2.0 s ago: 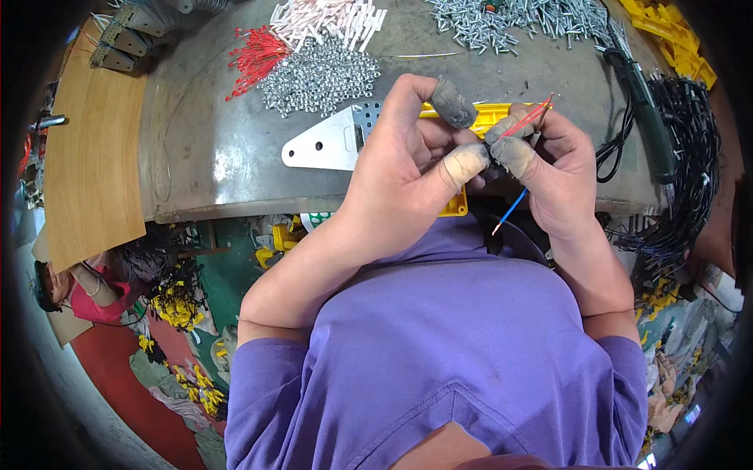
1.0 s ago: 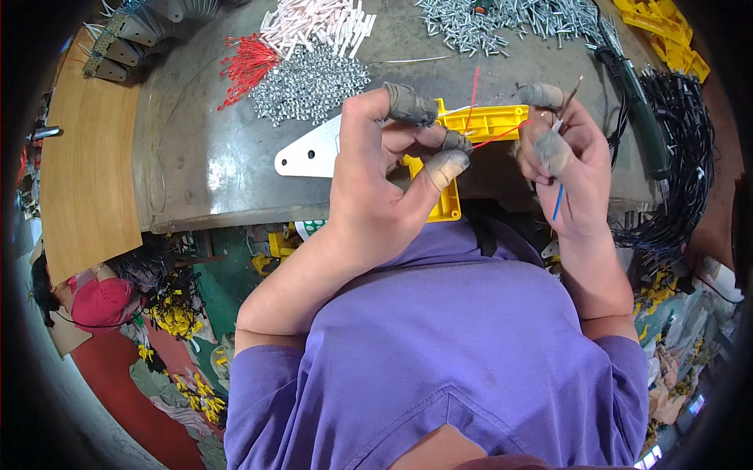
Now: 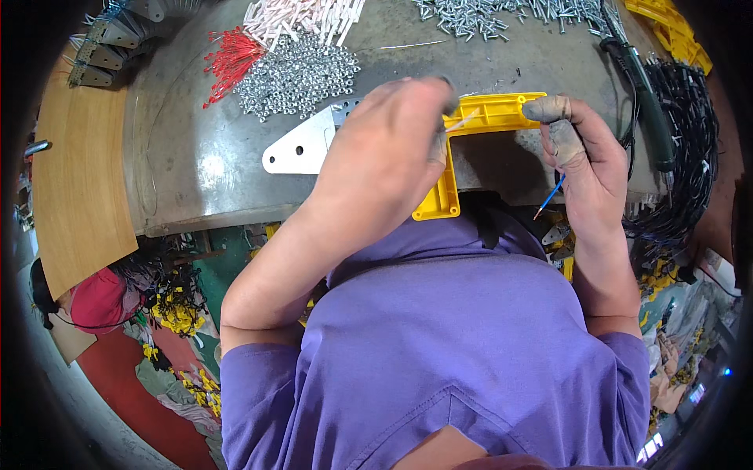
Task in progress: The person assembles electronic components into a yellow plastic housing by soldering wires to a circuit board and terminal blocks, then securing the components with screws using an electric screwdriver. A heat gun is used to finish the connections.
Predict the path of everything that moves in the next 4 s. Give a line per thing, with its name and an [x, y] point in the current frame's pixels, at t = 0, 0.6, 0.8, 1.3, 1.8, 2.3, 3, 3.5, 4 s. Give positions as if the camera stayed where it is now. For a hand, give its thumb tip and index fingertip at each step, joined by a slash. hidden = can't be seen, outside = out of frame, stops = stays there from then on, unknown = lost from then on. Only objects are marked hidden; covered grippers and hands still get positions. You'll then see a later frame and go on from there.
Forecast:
black power cord with blue and brown leads: [562, 174] [529, 160] [528, 160] [516, 147] [521, 147] [525, 144] [532, 150] [517, 148] [607, 158]
red indicator light wire: [443, 114] [421, 108] [426, 103] [406, 103] [411, 102] [428, 113] [448, 127] [441, 112] [432, 94]
left hand: [431, 144]/[452, 102] [434, 145]/[415, 59] [440, 146]/[425, 55] [446, 127]/[399, 60] [440, 131]/[399, 61] [441, 155]/[420, 80] [442, 141]/[448, 91] [434, 147]/[460, 107] [420, 106]/[396, 19]
right hand: [547, 132]/[537, 104] [493, 147]/[476, 118] [497, 145]/[487, 129] [474, 134]/[484, 121] [474, 134]/[475, 108] [484, 142]/[486, 123] [488, 147]/[490, 120] [480, 153]/[478, 135] [488, 140]/[475, 130]

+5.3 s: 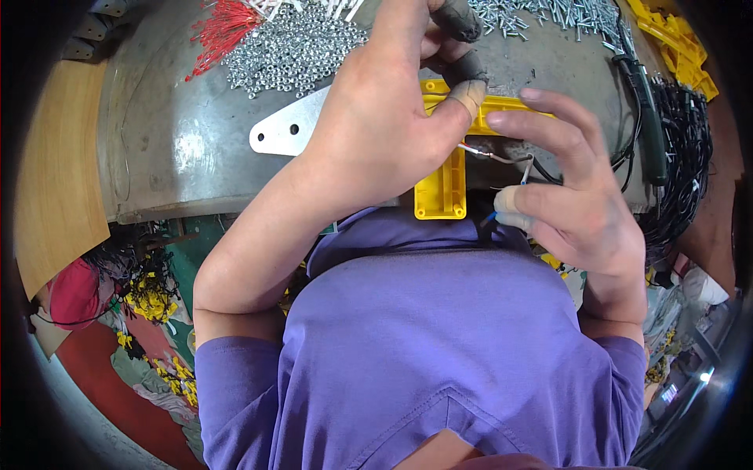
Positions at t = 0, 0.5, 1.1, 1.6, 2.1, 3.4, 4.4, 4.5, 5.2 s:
black power cord with blue and brown leads: [544, 172] [548, 131] [545, 129] [534, 128] [549, 114] [582, 164] stops
black and orange soldering iron: hidden hidden hidden hidden hidden hidden [680, 142] [670, 141] [658, 147]
thin silver solder wire: [449, 31] [449, 31] [449, 31] [449, 31] hidden hidden [417, 84] stops
red indicator light wire: hidden hidden [469, 155] [468, 148] [467, 140] [422, 113] stops
left hand: [468, 90]/[438, 20] [469, 115]/[444, 32] [461, 114]/[446, 35] [455, 130]/[484, 63] [454, 105]/[480, 40] [388, 35]/outside [371, 94]/[342, 52] [374, 95]/[346, 53] [380, 98]/[361, 55]
right hand: [511, 220]/[521, 197] [499, 115]/[504, 97] [499, 117]/[503, 86] [496, 133]/[496, 117] [502, 128]/[507, 98] outside [730, 184]/[712, 133] [727, 191]/[704, 138] [718, 207]/[698, 148]

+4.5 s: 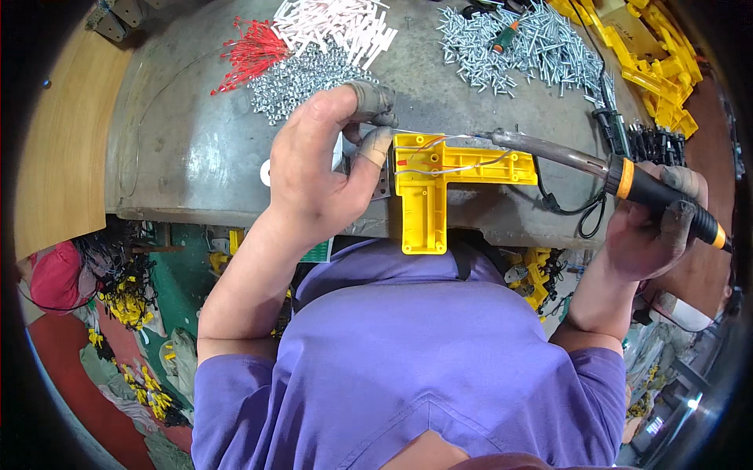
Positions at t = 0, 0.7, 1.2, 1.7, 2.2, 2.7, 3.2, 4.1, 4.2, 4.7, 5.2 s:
black power cord with blue and brown leads: [553, 206] [553, 206] [553, 206] [553, 206] [553, 206] [553, 206] [553, 206] [553, 206] [553, 206] [593, 212] [592, 208]
black and orange soldering iron: [624, 177] [615, 184] [614, 185] [616, 217] [614, 218] [618, 210] outside outside stops
thin silver solder wire: [418, 133] [420, 133] [425, 136] [439, 158] [441, 162] [444, 155] [435, 119] [416, 58] [414, 52] stops
left hand: [381, 138]/[366, 100] [385, 142]/[378, 103] [390, 142]/[382, 109] [398, 163]/[390, 130] [395, 157]/[400, 132] [403, 151]/[411, 124] unknown
right hand: [686, 213]/[664, 172] [676, 228]/[659, 182] [676, 216]/[661, 175] [670, 256]/[669, 216] [667, 260]/[670, 217] [671, 247]/[676, 213] outside [530, 2]/outside [553, 40]/[541, 17] [532, 148]/[542, 111] [502, 169]/[503, 161]

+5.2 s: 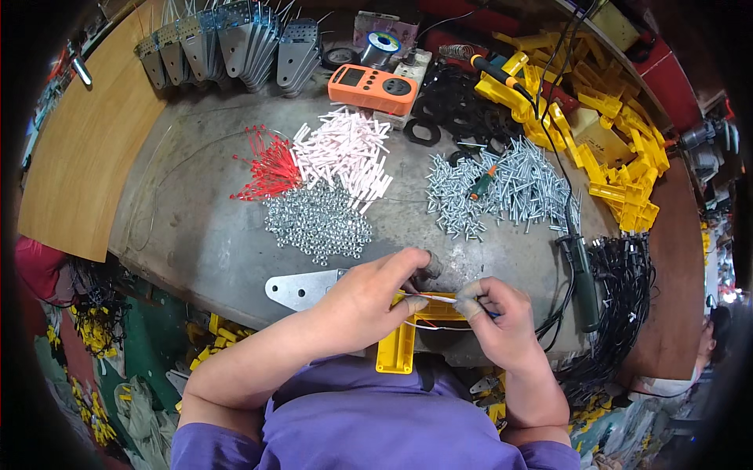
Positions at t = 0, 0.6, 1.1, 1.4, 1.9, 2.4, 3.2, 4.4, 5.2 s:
yellow housing with metal heating plate: [402, 323] [402, 323] [402, 323] [389, 326] [399, 329] [404, 340] [391, 341] [395, 329] [410, 301]
black power cord with blue and brown leads: [546, 327] [550, 321] [545, 325] [542, 324] [541, 326] [521, 338] [521, 338] [521, 338] [511, 333]
small green and orange screwdriver: [482, 184] [482, 184] [482, 184] [482, 184] [482, 184] [485, 178] [488, 325] hidden [487, 173]
left hand: [422, 308]/[421, 266] [438, 342]/[448, 321] [421, 296]/[425, 268] [392, 315]/[417, 277] [398, 305]/[418, 283] [396, 320]/[422, 298] [403, 316]/[422, 285] [392, 318]/[413, 293] [404, 345]/[426, 308]
right hand: [464, 304]/[466, 298] [469, 313]/[468, 306] [449, 329]/[449, 316] [447, 338]/[448, 322] [448, 338]/[449, 323] [496, 189]/[484, 172] [510, 299]/[472, 339] [469, 218]/[472, 203] [509, 350]/[516, 321]

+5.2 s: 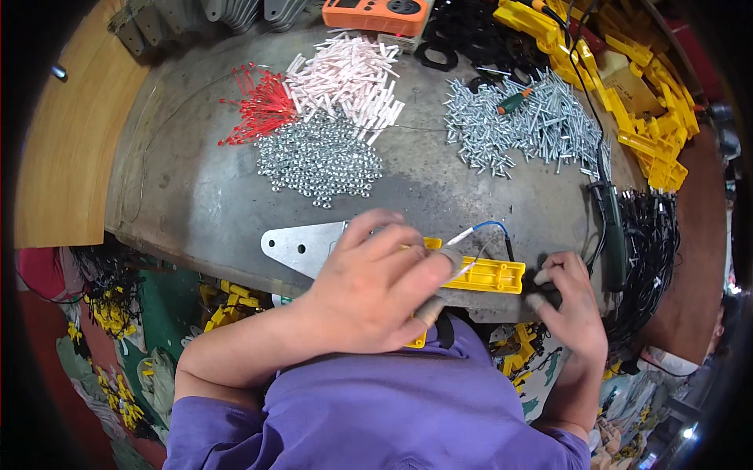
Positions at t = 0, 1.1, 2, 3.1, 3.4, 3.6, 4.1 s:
yellow housing with metal heating plate: [431, 249] [421, 270] [410, 250] [416, 242] stops
black power cord with blue and brown leads: [539, 286] [559, 276] [557, 272] [569, 266] stops
yellow plastic housing cover: hidden hidden hidden [562, 305] [500, 419] [506, 417] [644, 273]
left hand: [423, 299]/[450, 256] [400, 262]/[437, 213] [408, 329]/[430, 307] [420, 327]/[430, 307] stops
right hand: [535, 304]/[545, 272] [468, 276]/[473, 256] [450, 265]/[435, 249] [638, 304]/[628, 258] [558, 450]/[517, 429] [473, 400]/[454, 375] [600, 267]/[605, 244]

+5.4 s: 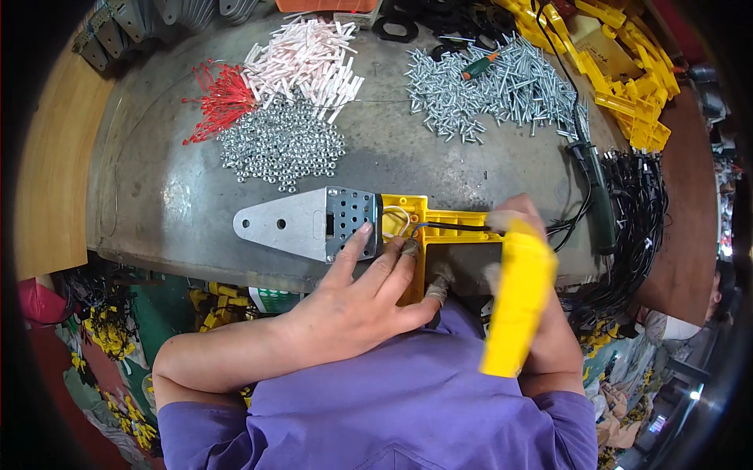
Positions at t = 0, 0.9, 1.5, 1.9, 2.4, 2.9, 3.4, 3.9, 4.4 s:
yellow housing with metal heating plate: [391, 221] [331, 204] [326, 219] [366, 230] stops
yellow plastic housing cover: [521, 288] [424, 247] [419, 240] stops
left hand: [399, 308]/[423, 287] [386, 289]/[442, 267] [408, 311]/[432, 259] [432, 221]/[446, 169] [435, 120]/[463, 101] [396, 219]/[403, 176] [383, 330]/[395, 309] [393, 330]/[411, 305] [413, 139]/[424, 109]
right hand: [476, 264]/[485, 214] [461, 239]/[454, 200] [463, 220]/[455, 190] [490, 153]/[491, 128] [445, 314]/[442, 286] [488, 152]/[486, 130] [488, 164]/[479, 133] [502, 213]/[491, 175] [482, 146]/[473, 112]

